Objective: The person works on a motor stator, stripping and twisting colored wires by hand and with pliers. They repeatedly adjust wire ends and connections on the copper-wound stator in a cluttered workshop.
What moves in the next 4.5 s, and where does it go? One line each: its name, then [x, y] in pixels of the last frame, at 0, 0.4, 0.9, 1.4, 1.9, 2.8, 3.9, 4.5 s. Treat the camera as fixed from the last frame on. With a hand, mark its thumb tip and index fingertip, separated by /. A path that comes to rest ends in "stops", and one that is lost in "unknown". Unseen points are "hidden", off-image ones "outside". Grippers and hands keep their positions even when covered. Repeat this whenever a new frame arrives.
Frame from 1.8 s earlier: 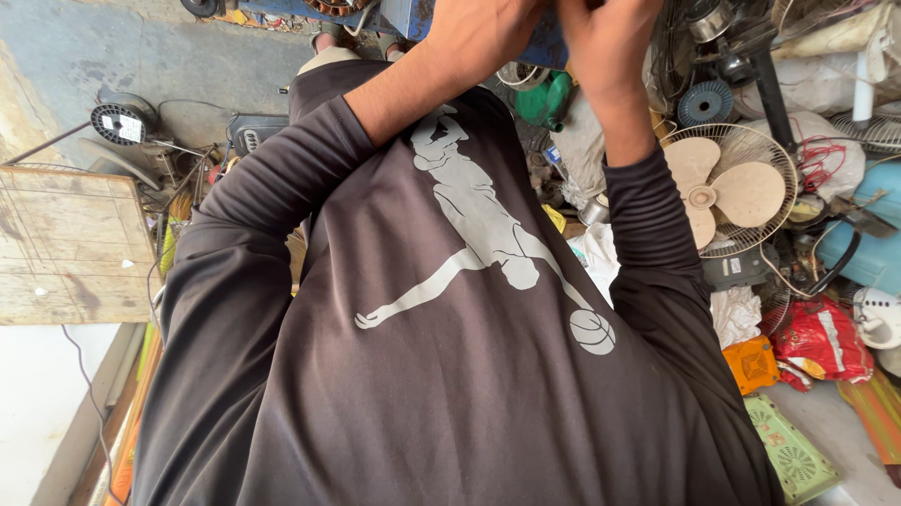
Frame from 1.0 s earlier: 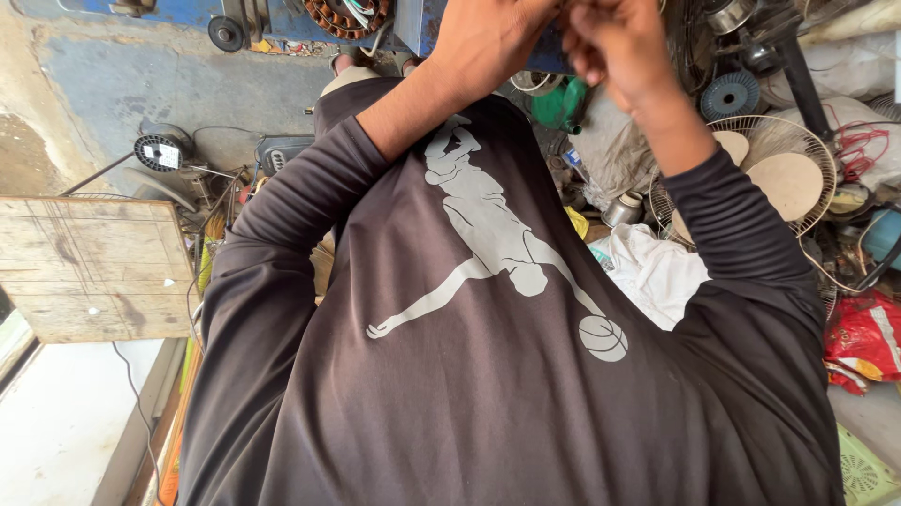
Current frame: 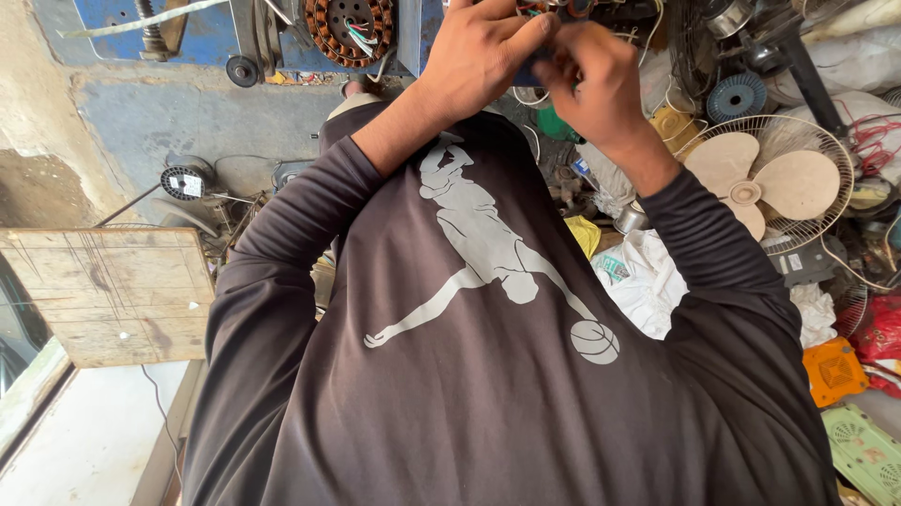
bundle of red, green and black wires: [542, 6] [546, 11] hidden hidden hidden [550, 26] [564, 24] hidden
right hand: [548, 56]/[554, 51] [552, 59]/[558, 56] [558, 59]/[560, 61] [554, 46]/[555, 54] [552, 57]/[550, 65] [563, 47]/[564, 55] [559, 57]/[563, 54] [571, 49]/[570, 47]

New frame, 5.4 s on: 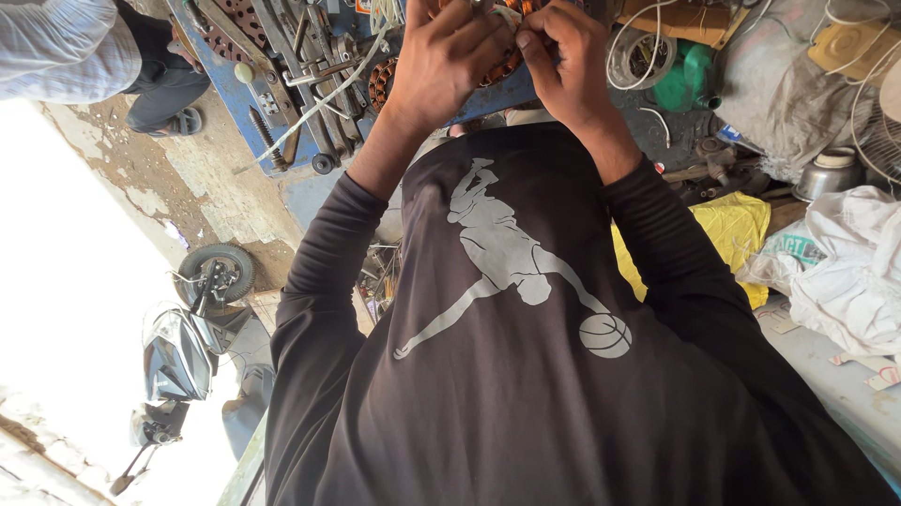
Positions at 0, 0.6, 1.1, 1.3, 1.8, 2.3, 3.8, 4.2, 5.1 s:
bundle of red, green and black wires: hidden hidden hidden hidden hidden [478, 6] [495, 1] [507, 2] [526, 34]
left hand: [492, 53]/[503, 31] [492, 45]/[506, 32] [498, 44]/[507, 31] [485, 43]/[484, 33] [482, 36]/outside [480, 38]/outside [477, 34]/outside [478, 35]/outside [479, 50]/[480, 27]
right hand: [520, 30]/[526, 39] [515, 36]/[523, 45] [510, 41]/[522, 42] [499, 57]/[512, 33] [496, 51]/[503, 44] [502, 58]/[516, 53] [477, 57]/[493, 49] [479, 55]/[500, 56] [557, 28]/[536, 22]

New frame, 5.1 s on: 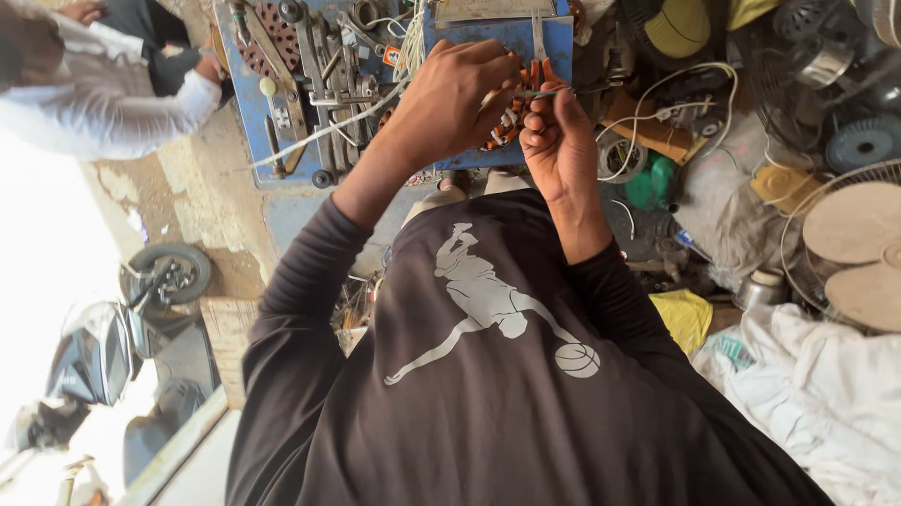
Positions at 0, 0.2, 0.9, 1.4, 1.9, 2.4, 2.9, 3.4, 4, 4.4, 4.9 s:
bundle of red, green and black wires: [542, 93] [551, 86] [588, 68] [564, 72] [551, 72] [553, 69] [555, 81] [566, 69] [574, 63] [564, 56] [552, 45]
left hand: [502, 96]/[508, 77] [499, 87]/[496, 75] [522, 86]/[538, 65] [518, 85]/[518, 64] [514, 87]/[513, 69] [517, 70]/[516, 62] [530, 72]/[525, 61] [535, 61]/[530, 51] [530, 89]/[542, 62] [537, 82]/[539, 62] [530, 104]/[551, 87]
right hand: [566, 94]/[549, 86] [551, 98]/[540, 95] [591, 78]/[582, 75] [568, 84]/[560, 80] [513, 109]/[522, 111] [508, 100]/[518, 96] [507, 118]/[515, 102] [510, 102]/[526, 108] [517, 102]/[529, 101] [501, 122]/[512, 108] [531, 104]/[531, 91]

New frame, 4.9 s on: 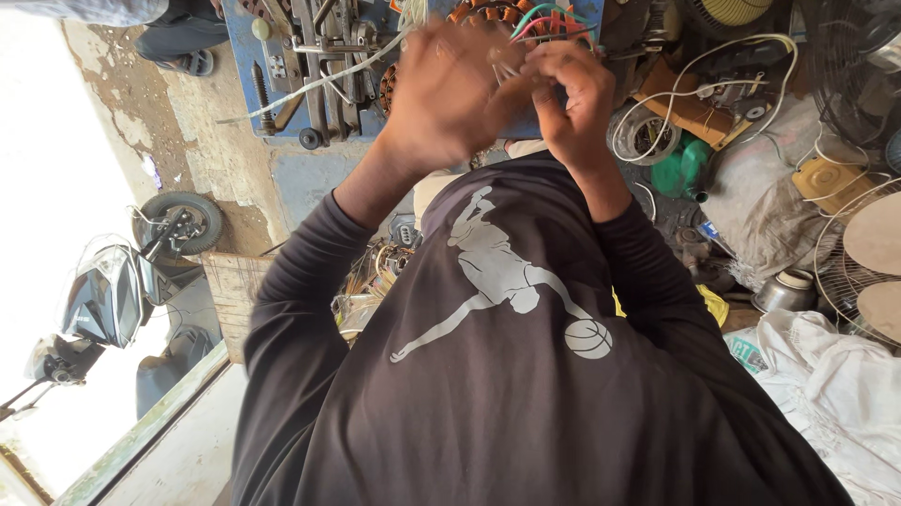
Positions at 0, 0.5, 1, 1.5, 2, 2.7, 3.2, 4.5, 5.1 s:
bundle of red, green and black wires: [552, 21] [566, 22] [540, 46] [595, 18] [591, 18] [593, 2] [591, 15] [553, 25] [566, 14]
orange-handled scissors: [566, 11] [566, 11] [566, 11] [566, 11] [576, 10] [607, 41] [607, 148] [534, 104] [531, 61]
left hand: [514, 84]/[534, 67] [501, 50]/[489, 34] [532, 37]/[539, 12] [556, 27]/[554, 26] [558, 18]/[559, 11] [548, 1]/outside [559, 4]/outside [515, 17]/[502, 49] [498, 15]/[533, 16]
right hand: [526, 84]/[526, 70] [510, 81]/[517, 79] [529, 73]/[536, 68] [596, 15]/[603, 12] [577, 84]/[589, 36] [619, 63]/[628, 43] [605, 166]/[609, 137] [530, 143]/[512, 133] [526, 103]/[521, 101]

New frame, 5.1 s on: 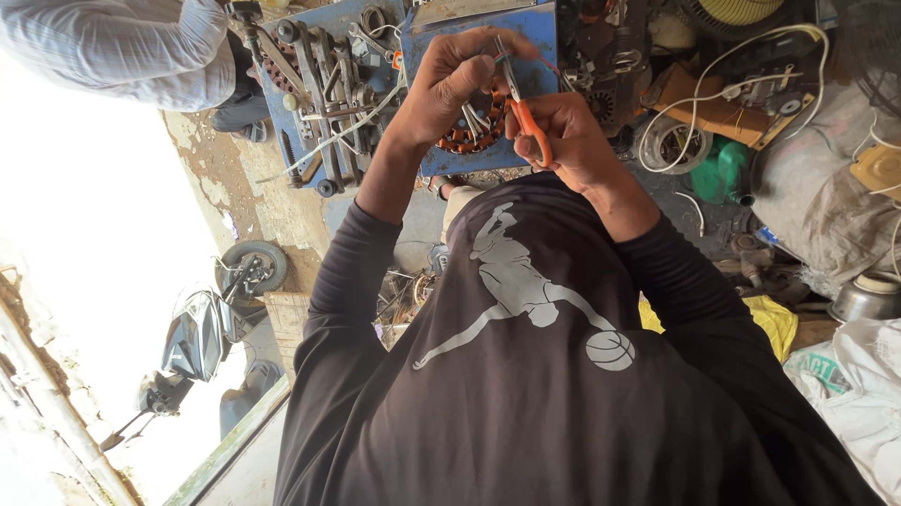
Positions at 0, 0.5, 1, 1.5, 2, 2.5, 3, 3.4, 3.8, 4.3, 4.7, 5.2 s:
bundle of red, green and black wires: [542, 62] [544, 76] [544, 69] [540, 67] [534, 58] [552, 44] [572, 73] [565, 87] [571, 136] [593, 254] [566, 199] [563, 238]
orange-handled scissors: [520, 104] [535, 90] [533, 88] [526, 86] [572, 105] [546, 116] [550, 133] [523, 108] [493, 81] [493, 81] hidden hidden
left hand: [475, 73]/[515, 65] [503, 59]/[510, 67] [508, 64]/[505, 68] [506, 66]/[502, 70] [498, 58]/[505, 68] [520, 17]/[531, 37] [568, 87]/[553, 22] [567, 101]/[540, 33] [561, 149]/[531, 103] [565, 134]/[574, 153] [567, 248]/[558, 245] [536, 240]/[541, 197]
right hand: [519, 142]/[518, 139] [539, 126]/[540, 131] [543, 128]/[535, 130] [528, 137]/[537, 131] [552, 160]/[566, 127] [533, 153]/[571, 127] [548, 134]/[552, 88] [518, 130]/[525, 107] [556, 131]/[562, 120] [657, 262]/[649, 284] [588, 205]/[583, 209] [586, 228]/[575, 234]

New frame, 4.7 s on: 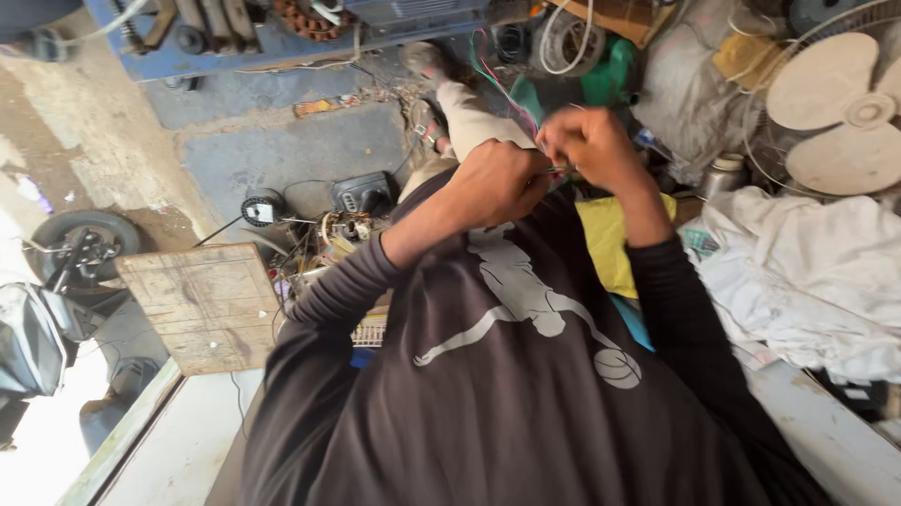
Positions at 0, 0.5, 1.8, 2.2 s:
bundle of red, green and black wires: [532, 126] [537, 169] [500, 123] [542, 5]
left hand: [543, 179]/[530, 178] [510, 176]/[506, 126] [366, 72]/[383, 98] [409, 102]/[411, 107]
right hand: [555, 130]/[547, 135] [561, 155]/[549, 163] [559, 123]/[558, 129] [518, 113]/[528, 131]

